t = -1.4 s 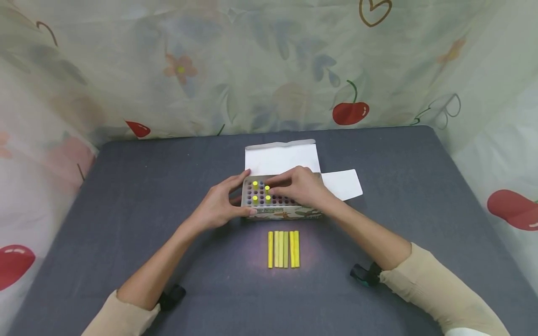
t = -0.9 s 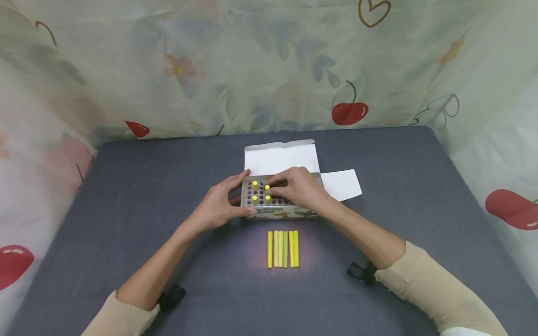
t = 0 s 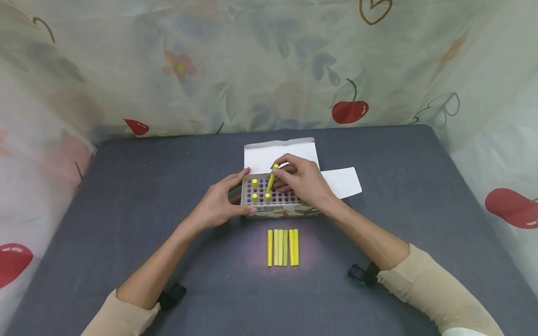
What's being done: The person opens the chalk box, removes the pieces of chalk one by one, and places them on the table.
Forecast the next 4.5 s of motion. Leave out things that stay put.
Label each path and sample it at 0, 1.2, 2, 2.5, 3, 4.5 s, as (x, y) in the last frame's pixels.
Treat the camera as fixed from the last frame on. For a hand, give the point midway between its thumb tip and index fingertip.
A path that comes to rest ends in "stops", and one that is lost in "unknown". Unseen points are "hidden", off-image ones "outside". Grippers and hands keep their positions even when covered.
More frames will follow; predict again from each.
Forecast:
yellow chalk stick: (272, 178) (300, 197) (312, 227) (307, 241) (304, 247) (302, 248)
right hand: (272, 172) (296, 185) (307, 213) (301, 227) (300, 231) (284, 200)

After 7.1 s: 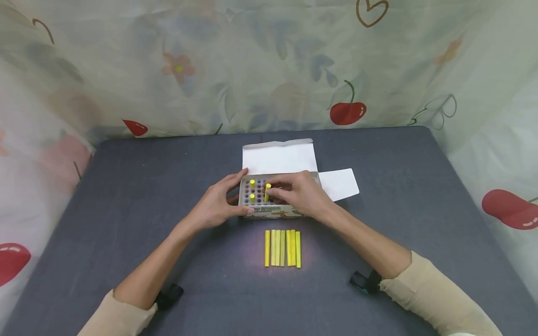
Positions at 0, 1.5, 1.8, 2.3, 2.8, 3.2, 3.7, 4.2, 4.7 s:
yellow chalk stick: (267, 192) (304, 218) (307, 229) (307, 242) (304, 246) stops
right hand: (266, 189) (299, 204) (303, 214) (302, 226) (302, 229) (302, 229) (300, 226) (292, 216) (282, 199)

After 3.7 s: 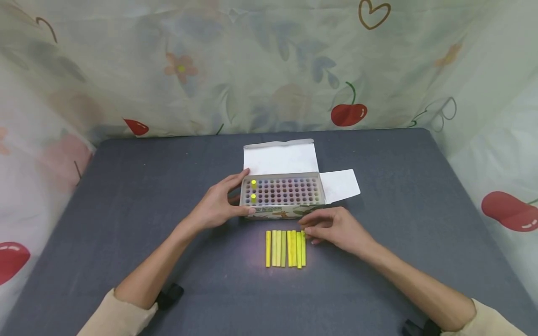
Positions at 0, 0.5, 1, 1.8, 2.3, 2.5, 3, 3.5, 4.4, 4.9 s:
yellow chalk stick: (254, 184) (254, 184) (254, 184) (254, 184) (254, 184) (254, 184) (253, 185) (255, 182) (265, 176) (282, 185)
right hand: (301, 226) (294, 217) (284, 200) (262, 180) (256, 181) (256, 182) (252, 184) (254, 181) (265, 162) (278, 170)

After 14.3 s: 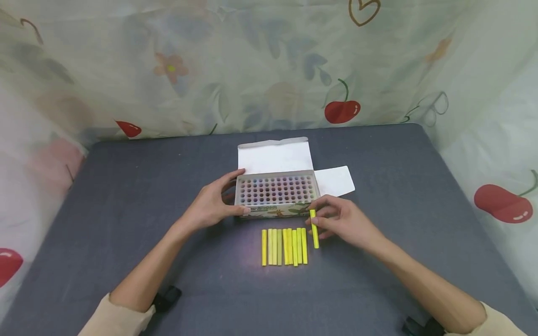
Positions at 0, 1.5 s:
yellow chalk stick: (314, 229) (310, 245)
right hand: (308, 215) (310, 228)

